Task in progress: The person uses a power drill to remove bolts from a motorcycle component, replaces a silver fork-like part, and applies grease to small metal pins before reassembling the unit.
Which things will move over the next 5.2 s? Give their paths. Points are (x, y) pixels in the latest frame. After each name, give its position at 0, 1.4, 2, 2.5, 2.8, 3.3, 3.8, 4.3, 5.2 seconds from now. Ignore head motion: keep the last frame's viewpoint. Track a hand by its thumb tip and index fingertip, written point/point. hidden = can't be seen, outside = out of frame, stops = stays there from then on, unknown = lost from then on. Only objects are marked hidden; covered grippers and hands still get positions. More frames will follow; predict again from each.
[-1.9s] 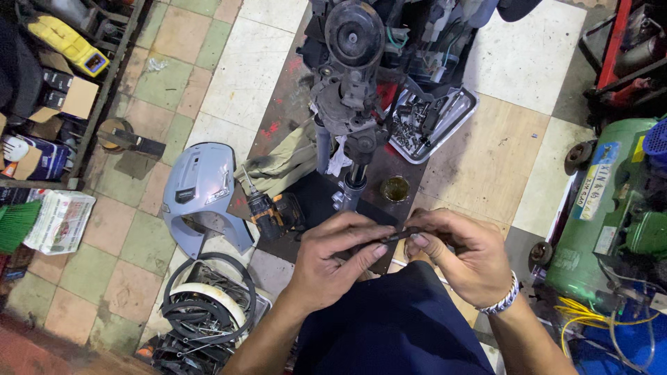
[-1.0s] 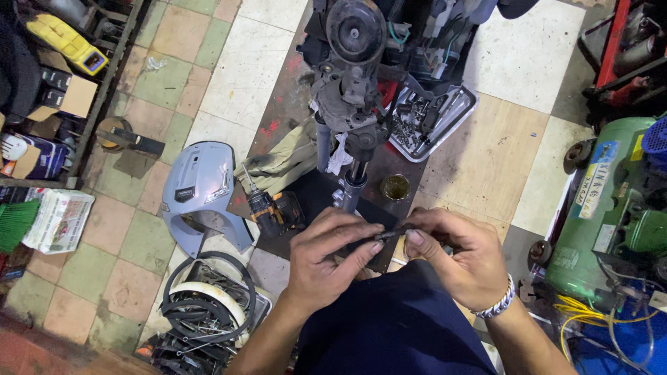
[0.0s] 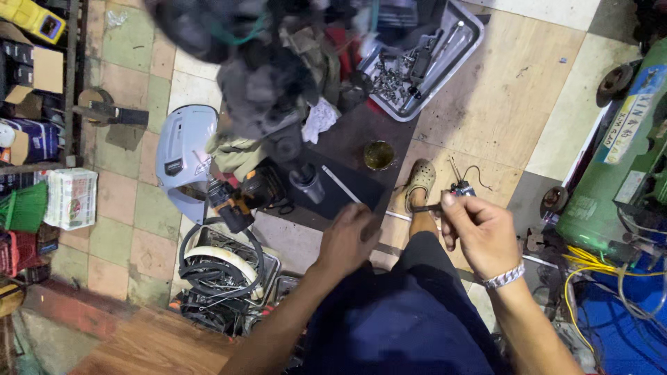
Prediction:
dark steel bolt: (427, 208) (459, 201) (422, 231) (421, 246) (408, 245) (410, 254) (404, 249) (394, 255) (393, 256)
left hand: (377, 232)/(373, 217) (396, 180)/(394, 158) (397, 258)/(415, 233) (396, 282)/(410, 254) (395, 285)/(400, 243) (402, 287)/(405, 254) (398, 284)/(400, 254) (391, 279)/(394, 254) (391, 283)/(390, 255)
right hand: (444, 200)/(437, 220) (472, 205)/(466, 207) (432, 240)/(428, 222) (428, 252)/(426, 233) (431, 257)/(428, 241) (427, 253)/(421, 243) (418, 236)/(414, 237) (415, 257)/(407, 237) (406, 242)/(409, 254)

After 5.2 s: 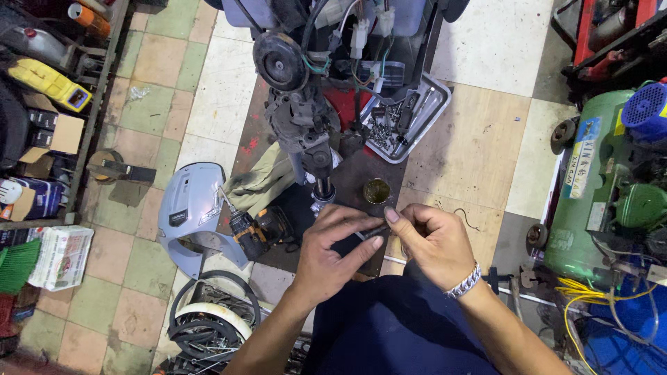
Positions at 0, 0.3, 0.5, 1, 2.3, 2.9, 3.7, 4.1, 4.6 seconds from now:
dark steel bolt: (379, 226) (372, 225) (373, 227) (379, 220) (376, 231) (336, 268) (343, 224) (348, 194) (347, 160)
motorcycle front fork assembly: (300, 127) (300, 127) (300, 127) (300, 127) (300, 127) (300, 127) (323, 127) (320, 135) (325, 131)
left hand: (379, 242)/(377, 219) (372, 238)/(372, 218) (375, 245)/(372, 221) (379, 254)/(373, 222) (343, 270)/(356, 241) (309, 276)/(327, 225) (265, 104)/(288, 98) (262, 109)/(286, 106) (264, 111)/(284, 109)
right hand: (390, 217)/(394, 233) (388, 231)/(388, 217) (388, 228)/(391, 221) (387, 212)/(392, 234) (386, 216)/(395, 239) (356, 269)/(353, 273) (356, 241)/(357, 227) (350, 212)/(360, 203) (345, 172)/(357, 167)

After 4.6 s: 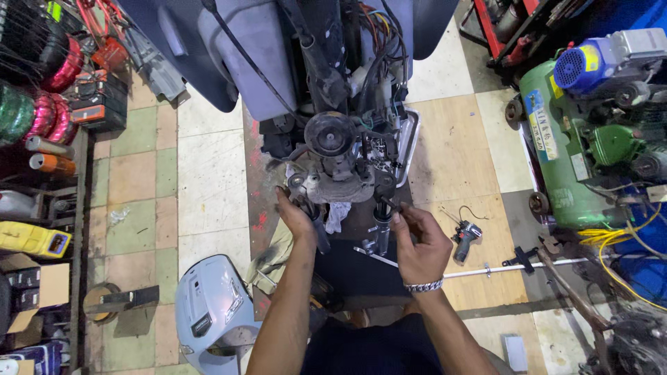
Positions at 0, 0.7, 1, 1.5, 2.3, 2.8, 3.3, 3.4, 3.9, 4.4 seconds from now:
dark steel bolt: (392, 205) (384, 202) (384, 201) (385, 191) (389, 192) (380, 204) hidden hidden hidden hidden
dark steel bolt: hidden hidden hidden hidden hidden hidden hidden hidden (371, 172) (401, 172)
motorcycle front fork assembly: (339, 187) (340, 187) (342, 190) (339, 186) (339, 188) (335, 199) (367, 176) (358, 168) stops
left hand: (276, 191)/(290, 183) (277, 192)/(292, 184) (278, 193)/(295, 189) (277, 197)/(291, 192) (280, 200)/(289, 191) (275, 209)/(286, 199) (323, 238)/(318, 233) (371, 247)/(363, 244) (379, 174)/(371, 168) (407, 173)/(400, 174)
right hand: (396, 216)/(402, 208) (386, 214)/(393, 205) (385, 209)/(392, 214) (384, 197)/(389, 205) (389, 196)/(390, 207) (384, 212)/(394, 210) (403, 197)/(411, 209) (413, 211)/(421, 216) (456, 187)/(458, 194) (437, 177)/(435, 176)

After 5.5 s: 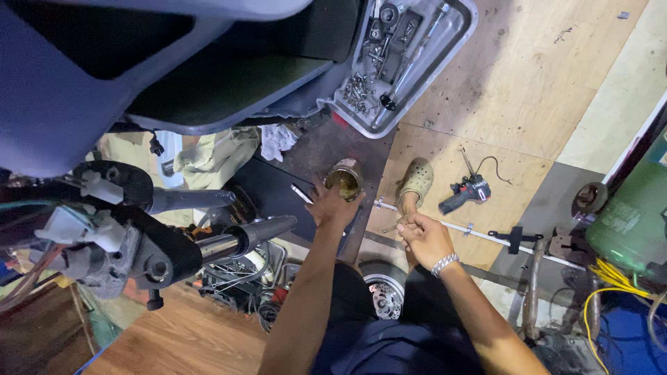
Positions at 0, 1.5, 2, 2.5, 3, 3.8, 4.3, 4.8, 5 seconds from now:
dark steel bolt: (394, 227) outside outside outside outside outside outside outside outside
left hand: (365, 197)/(339, 182) outside outside outside outside outside outside outside outside
right hand: (399, 228)/(400, 228) outside/(328, 363) outside outside outside outside outside outside outside

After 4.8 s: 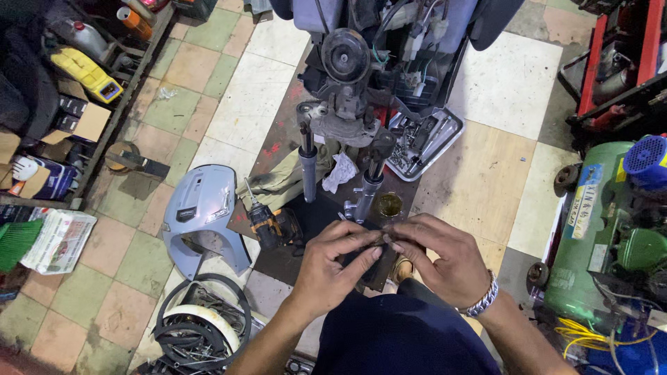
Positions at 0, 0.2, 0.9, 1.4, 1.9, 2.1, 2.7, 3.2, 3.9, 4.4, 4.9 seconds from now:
dark steel bolt: (381, 240) (385, 243) (399, 237) (402, 240) (392, 248) (398, 247) (397, 251) (392, 258) stops
left hand: (378, 253)/(380, 232) (379, 258)/(382, 241) (384, 273)/(384, 232) (367, 269)/(387, 236) (377, 280)/(384, 248) (377, 284)/(387, 261) (383, 283)/(391, 244) (383, 278)/(387, 239) (378, 280)/(388, 248) (381, 279)/(389, 258) (377, 284)/(383, 249)
right hand: (394, 248)/(393, 227) (393, 254)/(392, 232) (411, 224)/(411, 238) (415, 225)/(421, 251) (411, 250)/(403, 247) (415, 249)/(412, 237) (413, 257)/(414, 241) (416, 260)/(414, 244) (417, 264)/(414, 249) stops

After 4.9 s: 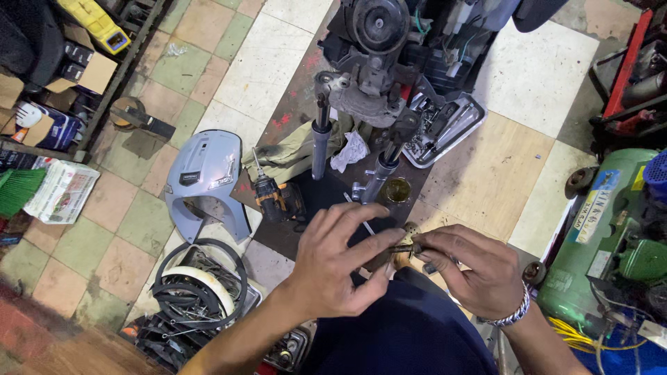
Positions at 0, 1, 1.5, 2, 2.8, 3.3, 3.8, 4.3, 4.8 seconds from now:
dark steel bolt: (403, 248) (421, 241) (409, 240) (423, 175) (394, 156) (391, 150) (391, 150) (395, 150) (397, 152)
motorcycle front fork assembly: (365, 105) (365, 105) (365, 105) (365, 105) (372, 127) (371, 120) (376, 122) (377, 121) (381, 126)
left hand: (386, 269)/(397, 235) (385, 275)/(408, 244) (354, 259)/(401, 240) (342, 192)/(358, 183) (385, 154)/(400, 164) (387, 148)/(405, 159) (389, 148)/(405, 163) (391, 149)/(406, 166) (388, 155)/(401, 161)
right hand: (424, 253)/(423, 237) (444, 230)/(439, 243) (428, 236)/(422, 242) (432, 185)/(433, 173) (393, 167)/(405, 159) (389, 152)/(395, 156) (382, 153)/(394, 166) (390, 151)/(398, 166) (391, 157)/(399, 168)

